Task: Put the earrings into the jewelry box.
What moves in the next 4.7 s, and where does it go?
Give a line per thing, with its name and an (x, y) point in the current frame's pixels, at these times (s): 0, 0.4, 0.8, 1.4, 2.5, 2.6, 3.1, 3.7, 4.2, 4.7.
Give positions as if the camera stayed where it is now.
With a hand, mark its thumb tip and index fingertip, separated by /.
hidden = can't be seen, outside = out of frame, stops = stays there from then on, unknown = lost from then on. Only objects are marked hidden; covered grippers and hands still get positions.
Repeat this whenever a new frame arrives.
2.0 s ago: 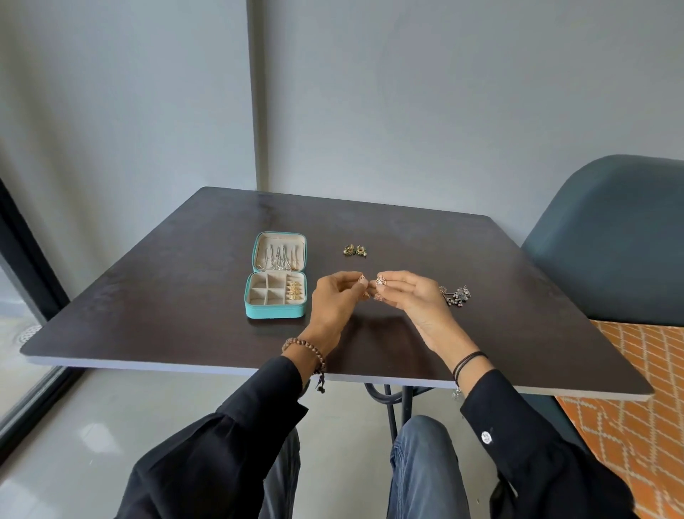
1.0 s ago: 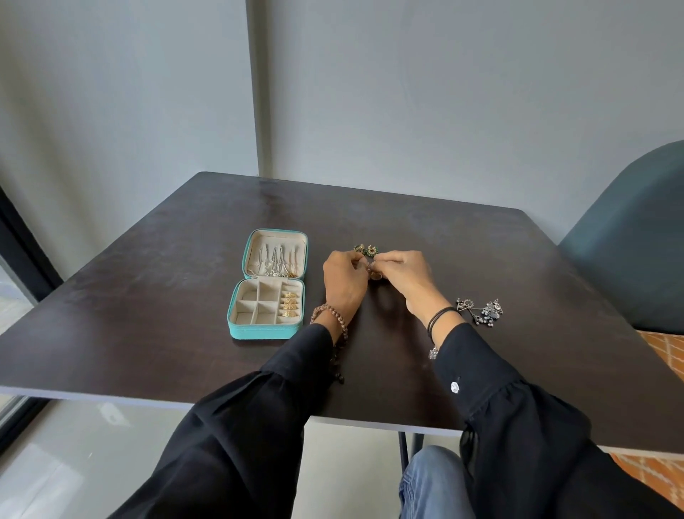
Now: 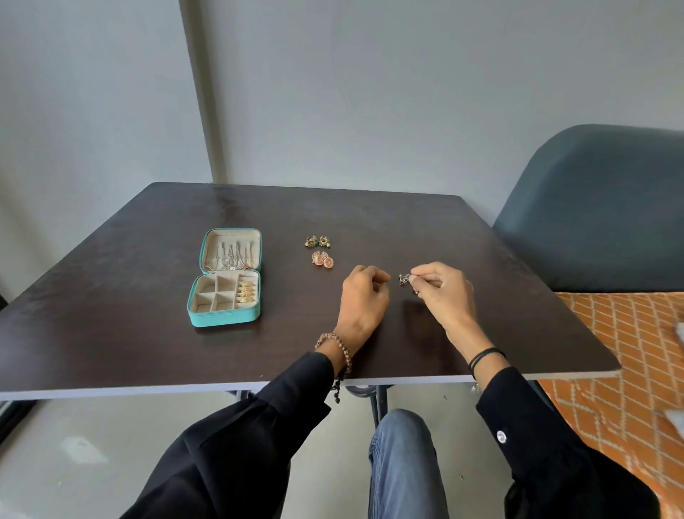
small silver earring: hidden (405, 278) (406, 277) (397, 270) (385, 283) (377, 285) (351, 293) hidden hidden (332, 296)
small silver earring: hidden (433, 276) (437, 273) (431, 277) (392, 281) (384, 284) (357, 294) hidden hidden (339, 299)
left hand: (375, 285)/(384, 281) (405, 280)/(395, 267) (406, 271)/(400, 270) (398, 270)/(403, 265) (388, 286)/(386, 282) (379, 288)/(376, 281) (352, 289)/(351, 289) (340, 296)/(340, 295) (332, 293)/(335, 287) (329, 291)/(329, 286)
right hand: (414, 279)/(411, 275) (438, 282)/(436, 274) (447, 281)/(438, 270) (436, 276)/(433, 276) (393, 282)/(394, 277) (382, 287)/(386, 281) (350, 297)/(363, 294) (341, 287)/(351, 297) (349, 285)/(344, 288) (340, 290)/(337, 289)

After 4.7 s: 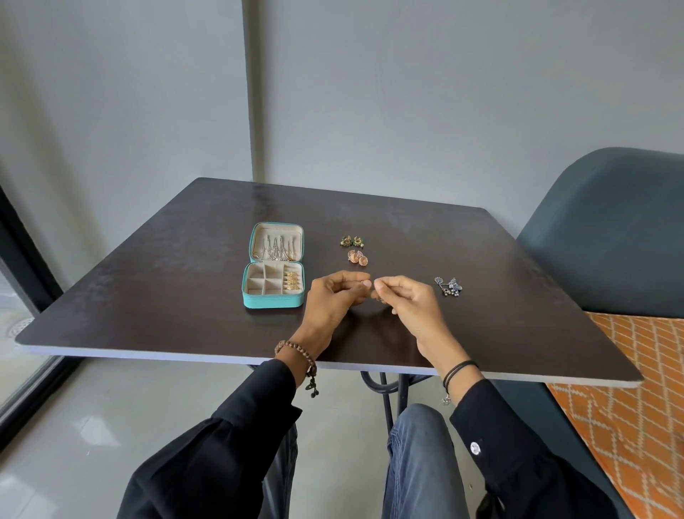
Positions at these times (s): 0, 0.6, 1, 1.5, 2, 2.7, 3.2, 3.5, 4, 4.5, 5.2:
small silver earring: (371, 290) (367, 290) (362, 277) (359, 280) stops
small silver earring: (376, 293) (373, 291) (367, 277) stops
long silver dangle earring: (446, 288) (446, 288) (446, 288) (446, 288) (446, 288) (446, 288) (449, 287) (441, 284) (415, 290) (391, 289) (356, 286)
long silver dangle earring: (454, 286) (454, 286) (454, 286) (454, 286) (454, 287) (453, 288) (456, 285) (460, 285) (442, 285) (408, 283) (363, 288)
left hand: (369, 285)/(368, 281) (364, 287)/(363, 281) (360, 270)/(361, 264) (353, 269)/(356, 262) (408, 286)/(418, 283) (441, 277)/(436, 272) (449, 273)/(450, 275) (443, 270)/(445, 271) (416, 269)/(423, 268) (381, 264)/(383, 262) (359, 263)/(361, 272)
right hand: (379, 285)/(375, 285) (378, 291)/(374, 281) (371, 277)/(369, 272) (369, 272)/(366, 271) (430, 274)/(427, 271) (459, 282)/(457, 282) (466, 279)/(462, 280) (472, 275)/(470, 274) (455, 262)/(448, 267) (405, 266)/(405, 266) (365, 268)/(359, 270)

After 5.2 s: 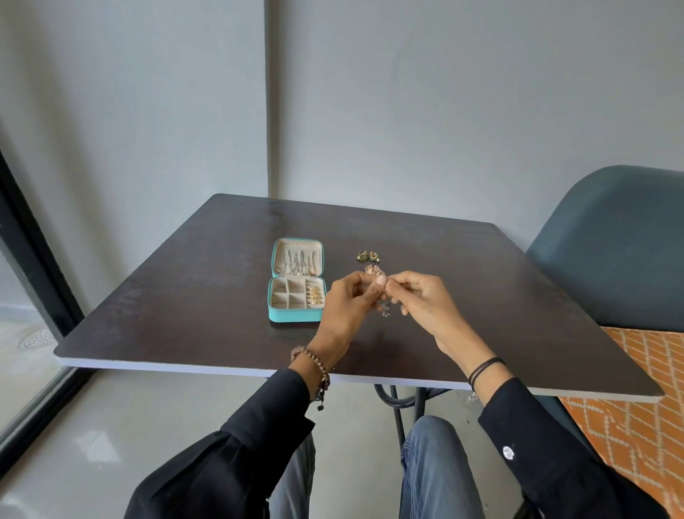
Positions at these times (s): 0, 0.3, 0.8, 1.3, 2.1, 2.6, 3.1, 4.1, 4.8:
long silver dangle earring: (379, 301) (371, 304) (369, 301) (356, 292) (290, 261) (281, 283) stops
long silver dangle earring: (386, 303) (382, 306) (396, 294) (382, 283) (301, 261) (287, 281) (286, 287) stops
left hand: (383, 279)/(384, 287) (374, 281)/(376, 284) (381, 269)/(385, 274) (364, 263)/(372, 270) (290, 239)/(294, 238) (275, 262)/(278, 261) (278, 269)/(280, 270) (360, 280)/(363, 276) (375, 290)/(370, 289)
right hand: (388, 283)/(382, 286) (386, 276)/(383, 281) (396, 267)/(393, 274) (382, 253)/(376, 267) (308, 242)/(305, 239) (291, 264)/(289, 260) (286, 274)/(282, 269) (374, 282)/(370, 276) (384, 292)/(384, 292)

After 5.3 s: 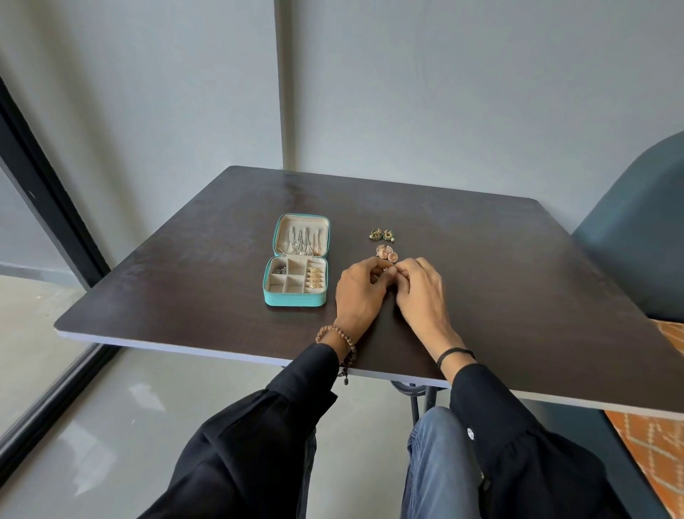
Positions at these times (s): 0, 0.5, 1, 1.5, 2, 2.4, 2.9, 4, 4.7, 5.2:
small silver earring: hidden hidden (391, 287) (380, 267) (327, 250) (291, 252) (291, 259) (295, 270) stops
small silver earring: hidden hidden (399, 289) (394, 273) (346, 255) (309, 255) (300, 257) (300, 271) stops
left hand: (394, 268)/(393, 269) (402, 279)/(400, 279) (391, 280)/(396, 279) (358, 238)/(387, 253) (318, 233)/(333, 239) (287, 251)/(287, 245) (290, 251)/(291, 246) (380, 251)/(378, 248) (385, 252)/(384, 247) (394, 254)/(397, 251)
right hand: (402, 276)/(397, 275) (410, 279)/(404, 278) (405, 286)/(403, 280) (416, 252)/(391, 258) (360, 238)/(348, 244) (308, 259)/(310, 252) (301, 260)/(301, 253) (394, 257)/(399, 254) (395, 258)/(388, 253) (400, 263)/(392, 249)

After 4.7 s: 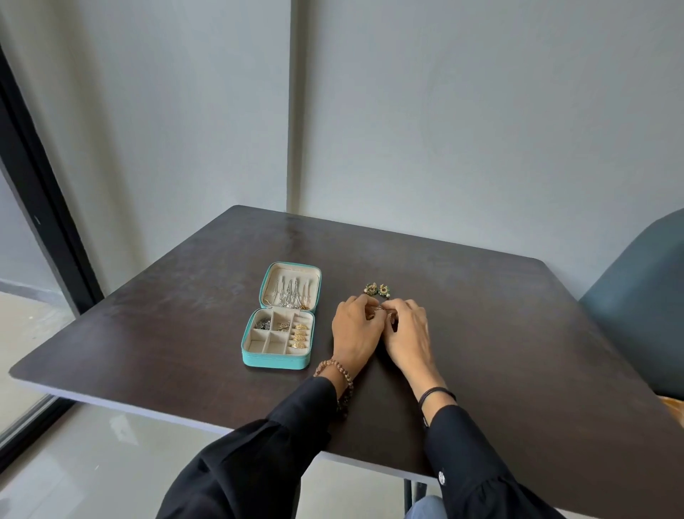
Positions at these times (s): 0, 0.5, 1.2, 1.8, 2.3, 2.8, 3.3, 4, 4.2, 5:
rose gold drop earring: hidden hidden (378, 345) (340, 329) (246, 314) (244, 326) (261, 342) stops
rose gold drop earring: hidden hidden (389, 346) (360, 344) (281, 324) (260, 333) (272, 339) (266, 342) stops
left hand: (378, 311)/(377, 305) (386, 316)/(390, 312) (377, 332)/(387, 332) (342, 336)/(345, 320) (249, 315)/(250, 304) (246, 320)/(245, 314) (262, 334)/(262, 320) (246, 326)/(258, 323) (241, 331)/(260, 329) (301, 314)/(314, 312)
right hand: (388, 317)/(383, 310) (392, 325)/(386, 309) (396, 343)/(394, 340) (385, 316)/(359, 327) (274, 330)/(279, 317) (253, 333)/(262, 323) (277, 335)/(275, 329) (277, 346)/(268, 341) (278, 344)/(268, 341) (326, 321)/(316, 323)

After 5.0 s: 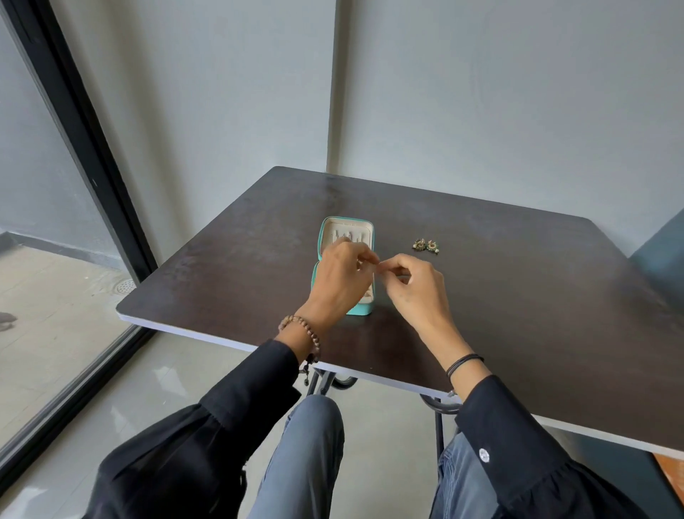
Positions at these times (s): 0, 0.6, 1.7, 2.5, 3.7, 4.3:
gold bell earring: (419, 245) hidden hidden (412, 285) (361, 278) (338, 276)
gold bell earring: (433, 247) (433, 247) (440, 256) (429, 278) (376, 282) (343, 286)
left hand: (364, 263)/(376, 261) (422, 248)/(415, 242) (432, 255)/(429, 253) (416, 276)/(419, 275) (362, 276)/(359, 270) (334, 265)/(333, 257)
right hand: (388, 270)/(378, 271) (437, 255)/(444, 248) (439, 260)/(438, 254) (422, 276)/(429, 268) (375, 285)/(373, 272) (344, 285)/(348, 277)

